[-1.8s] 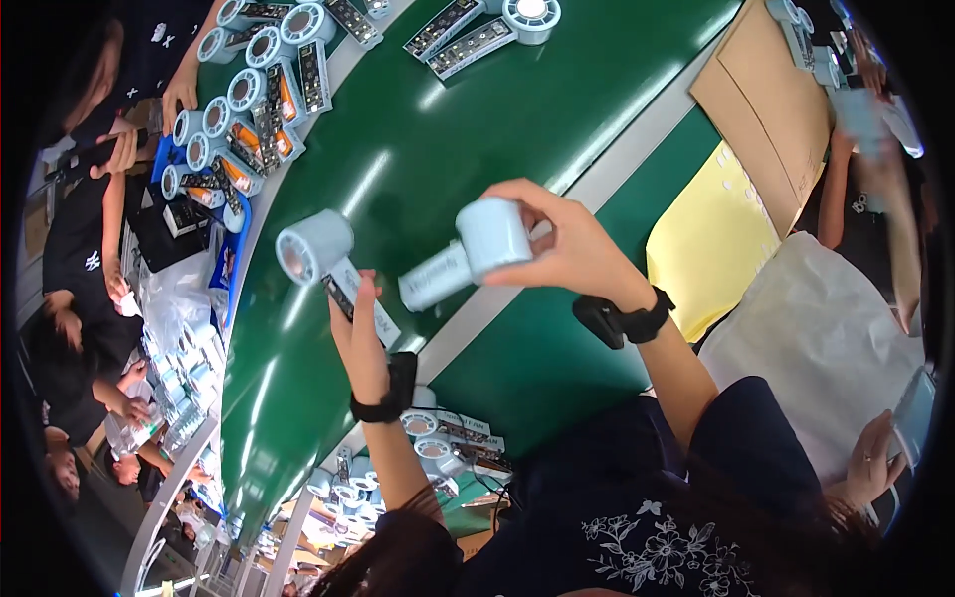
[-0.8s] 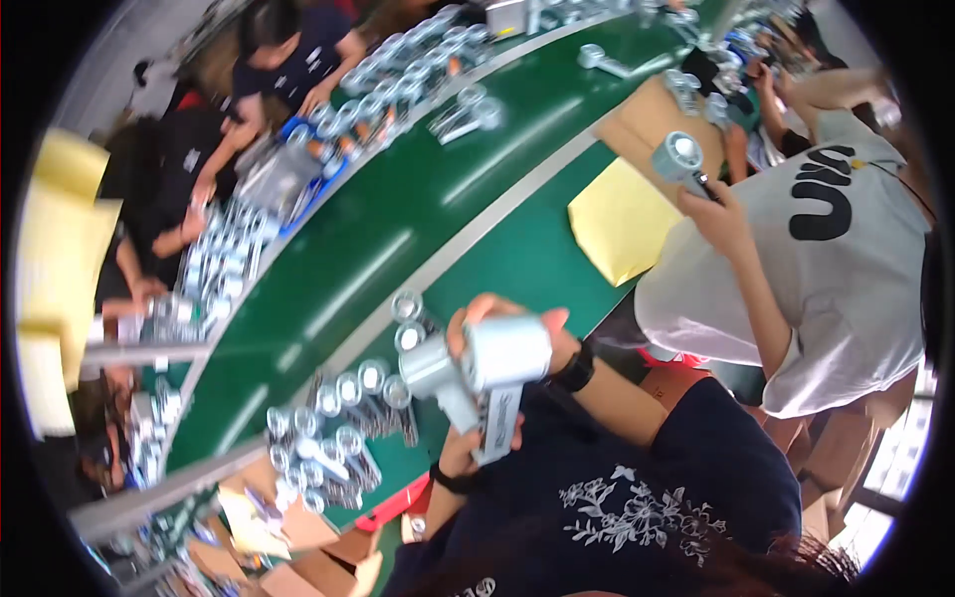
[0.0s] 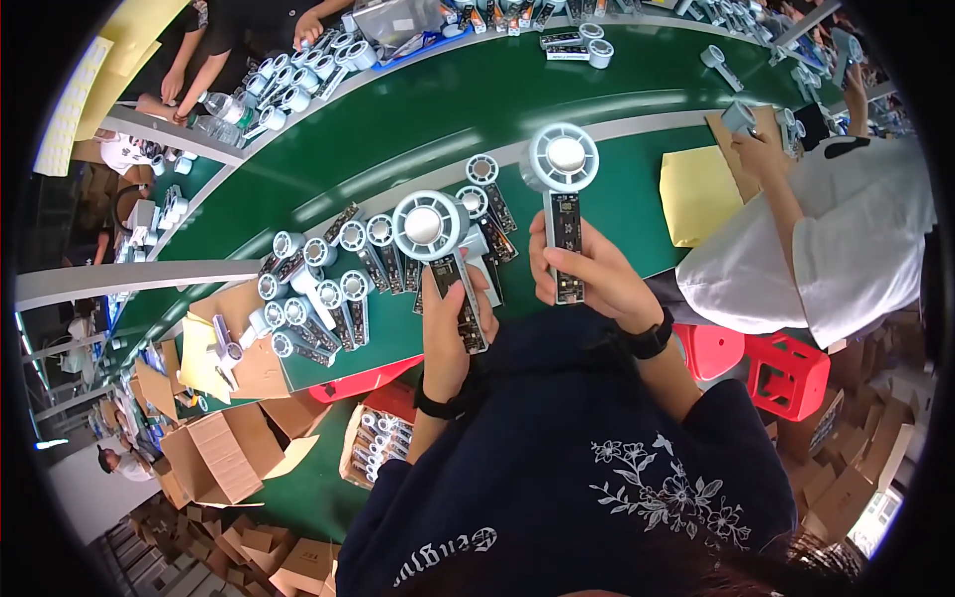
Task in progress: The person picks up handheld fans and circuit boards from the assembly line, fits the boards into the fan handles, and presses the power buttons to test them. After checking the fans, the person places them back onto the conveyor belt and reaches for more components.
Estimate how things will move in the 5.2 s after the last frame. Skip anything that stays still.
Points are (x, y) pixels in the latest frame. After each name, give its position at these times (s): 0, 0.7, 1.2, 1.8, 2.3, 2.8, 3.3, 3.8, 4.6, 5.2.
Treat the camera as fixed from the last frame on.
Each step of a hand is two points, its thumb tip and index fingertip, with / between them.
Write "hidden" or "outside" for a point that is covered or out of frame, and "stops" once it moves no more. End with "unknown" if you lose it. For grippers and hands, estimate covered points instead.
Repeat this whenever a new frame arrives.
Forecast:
light blue handheld fan: (440, 257) (480, 217) (526, 187) (497, 203) (499, 208) (514, 207) (514, 207) (522, 214) (524, 208) (575, 172)
light blue handheld fan: (563, 194) (609, 198) (599, 192) (566, 198) (571, 198) (571, 204) (582, 203) (587, 206) (587, 197) (630, 171)
left hand: (453, 280)/(463, 252) (475, 255)/(488, 215) (524, 241)/(526, 201) (509, 259)/(500, 206) (511, 260)/(501, 208) (512, 259)/(503, 213) (507, 248)/(504, 214) (523, 260)/(512, 213) (519, 237)/(528, 226) (570, 200)/(573, 193)
right hand: (549, 249)/(532, 232) (583, 237)/(566, 237) (572, 241)/(554, 224) (547, 246)/(524, 216) (551, 252)/(523, 206) (551, 253)/(526, 206) (560, 255)/(537, 200) (566, 250)/(539, 208) (570, 234)/(539, 200) (606, 201)/(588, 173)

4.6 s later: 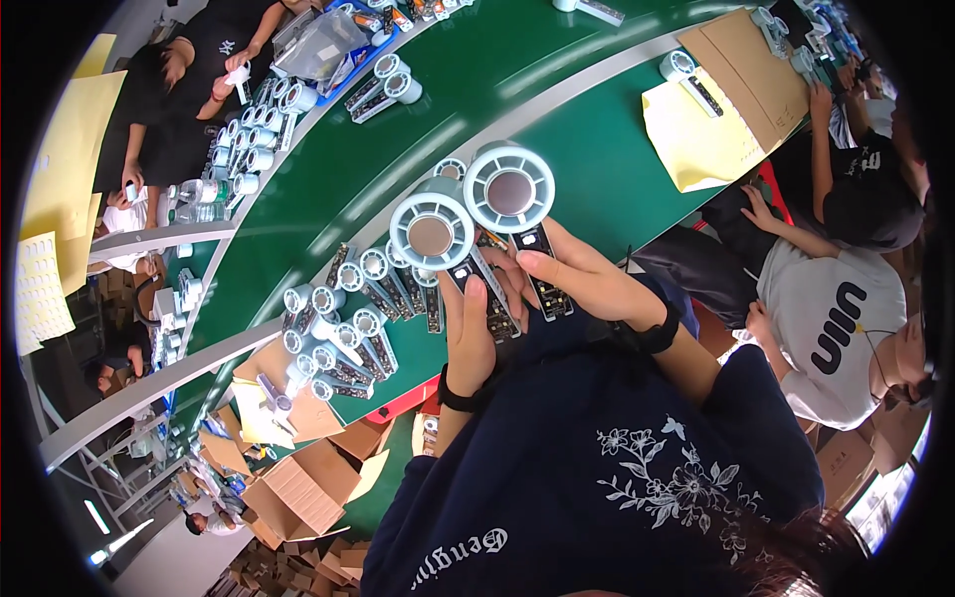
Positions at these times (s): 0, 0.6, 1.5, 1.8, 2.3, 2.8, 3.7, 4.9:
light blue handheld fan: (451, 263) (513, 184) (613, 111) stops
light blue handheld fan: (521, 224) (576, 163) (634, 94) stops
light blue handheld fan: (585, 6) (585, 6) (585, 6) (585, 6) (484, 27) (497, 109) (478, 210) (485, 223)
light blue handheld fan: hidden (456, 220) (456, 220) (456, 220) (466, 219) (443, 198) (425, 254) (425, 259)
left hand: (473, 275)/(487, 251) (528, 205)/(534, 191) (618, 125)/(611, 137) (520, 185)/(505, 176) (496, 225)/(464, 239) (471, 212)/(464, 212) (452, 289)/(443, 250) (454, 294)/(442, 242)
right hand: (525, 257)/(489, 221) (568, 194)/(545, 162) (635, 106)/(638, 102) (572, 50)/(581, 32) (531, 68)/(537, 71) (540, 183)/(539, 179) (536, 236)/(510, 236) (535, 253)/(512, 244)

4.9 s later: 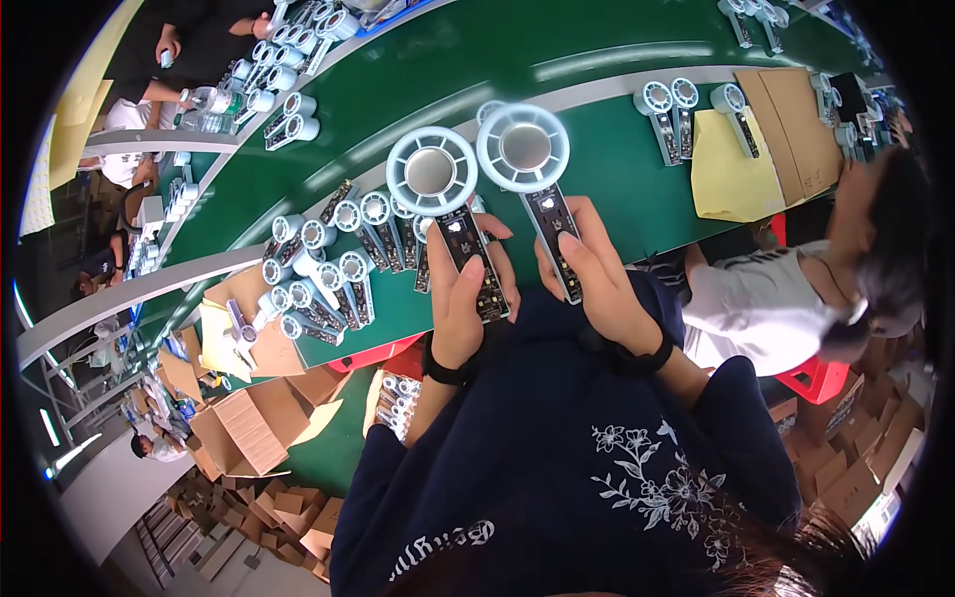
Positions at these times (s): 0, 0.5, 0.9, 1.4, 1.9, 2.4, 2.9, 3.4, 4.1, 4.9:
light blue handheld fan: (537, 187) (528, 187) (539, 186) (543, 192) (542, 198) (545, 194) (542, 190) (551, 166) (617, 124) (630, 121)
light blue handheld fan: (448, 210) (441, 214) (449, 214) (452, 220) (454, 226) (460, 224) (462, 219) (484, 188) (571, 127) (601, 120)
left hand: (472, 254)/(468, 197) (471, 262)/(468, 206) (476, 250)/(475, 207) (474, 242)/(474, 206) (478, 250)/(475, 206) (483, 248)/(480, 206) (486, 243)/(483, 199) (512, 227)/(505, 184) (601, 158)/(590, 146) (495, 161)/(474, 160)
right hand: (564, 233)/(540, 218) (556, 238)/(532, 222) (574, 223)/(539, 217) (567, 217)/(544, 211) (564, 223)/(547, 212) (564, 221)/(547, 210) (564, 216)/(548, 209) (571, 213)/(548, 197) (615, 157)/(618, 150) (609, 31)/(633, 36)

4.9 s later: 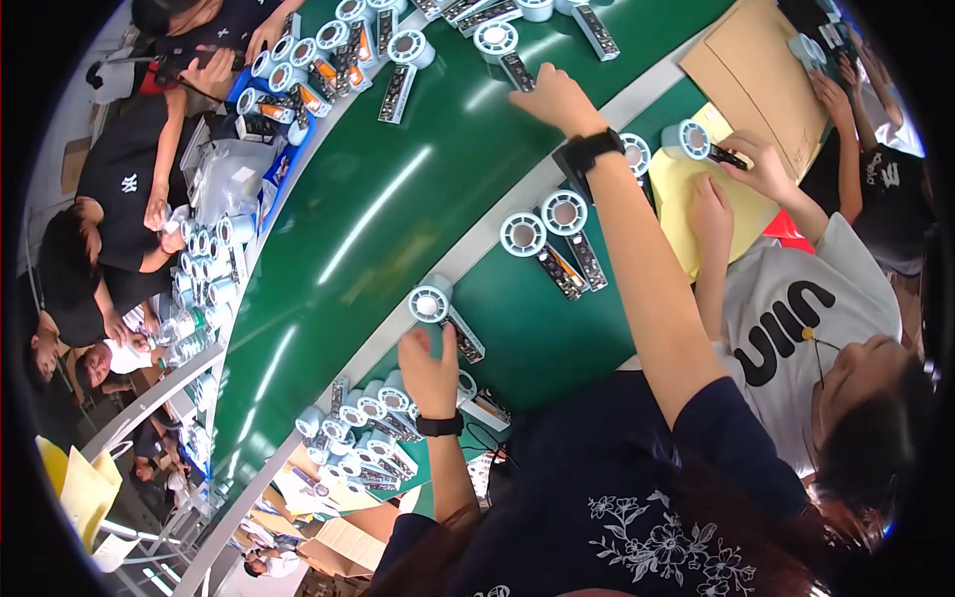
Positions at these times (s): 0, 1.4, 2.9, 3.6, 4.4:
light blue handheld fan: (443, 316) (403, 487) (416, 524) (418, 513) (431, 525)
light blue handheld fan: (506, 55) (474, 490) (477, 506) (477, 498) (491, 498)
left hand: (451, 332)/(432, 335) (426, 523)/(431, 479) (450, 553)/(441, 509) (460, 540)/(444, 494) (456, 547)/(437, 498)
right hand: (508, 94)/(540, 79) (502, 501)/(483, 469) (510, 527)/(484, 493) (508, 526)/(485, 488) (510, 524)/(487, 502)

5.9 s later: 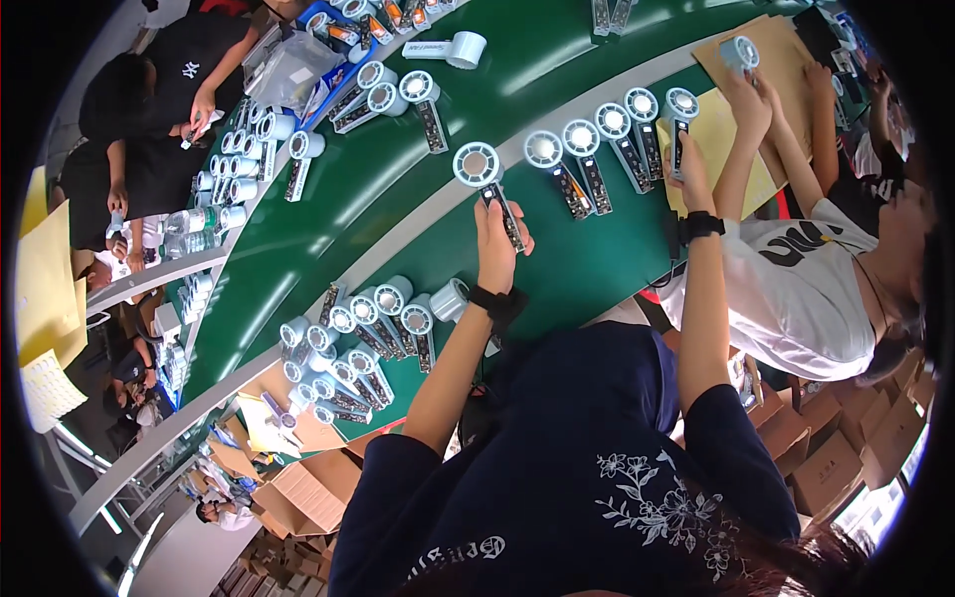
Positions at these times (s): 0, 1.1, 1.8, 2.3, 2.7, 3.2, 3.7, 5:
light blue handheld fan: (488, 188) (531, 184) stops
light blue handheld fan: (301, 161) (301, 161) (276, 153) (355, 116) (403, 159) (439, 250) (402, 231) (333, 448)
light blue handheld fan: (425, 104) (370, 128) (342, 154) (446, 209) (505, 184) (509, 247) (506, 176) (383, 441)
light blue handheld fan: (451, 51) (451, 51) (451, 51) (359, 82) (399, 128) (427, 222) stops
left hand: (493, 201)/(504, 197) (291, 214)/(270, 210) (321, 192)/(311, 181) (352, 141)/(357, 131) (391, 214)/(387, 194) (407, 287)/(408, 265) (401, 301)/(411, 290) (408, 380)/(418, 344)
right hand: (680, 132)/(669, 146) (399, 167)/(424, 146) (396, 193)/(414, 188) (462, 264)/(477, 267) (506, 252)/(515, 247) (529, 295)/(541, 280) (531, 231)/(533, 239) (487, 357)/(465, 331)

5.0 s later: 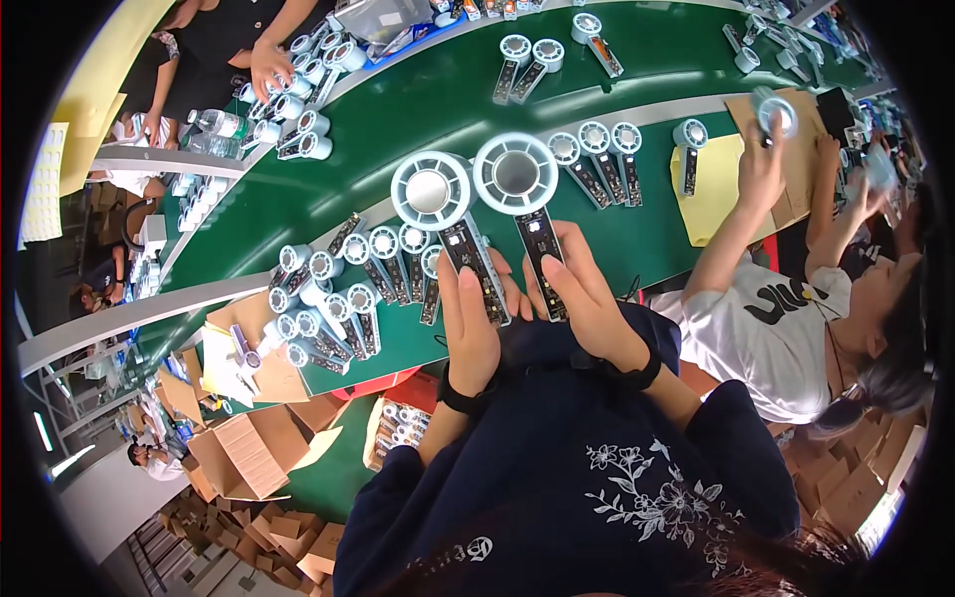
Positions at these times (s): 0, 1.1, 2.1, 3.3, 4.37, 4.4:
light blue handheld fan: (446, 225) (436, 244) (439, 249) (443, 246) (528, 179) (527, 179)
light blue handheld fan: (527, 212) (511, 224) (515, 226) (533, 221) (657, 157) (656, 153)
left hand: (462, 268)/(477, 240) (450, 283)/(467, 253) (461, 290)/(465, 257) (457, 266)/(461, 243) (533, 189)/(537, 194) (531, 187)/(536, 193)
right hand: (548, 258)/(527, 236) (534, 268)/(515, 244) (536, 272)/(517, 253) (547, 244)/(535, 239) (658, 171)/(648, 172) (657, 169)/(648, 171)

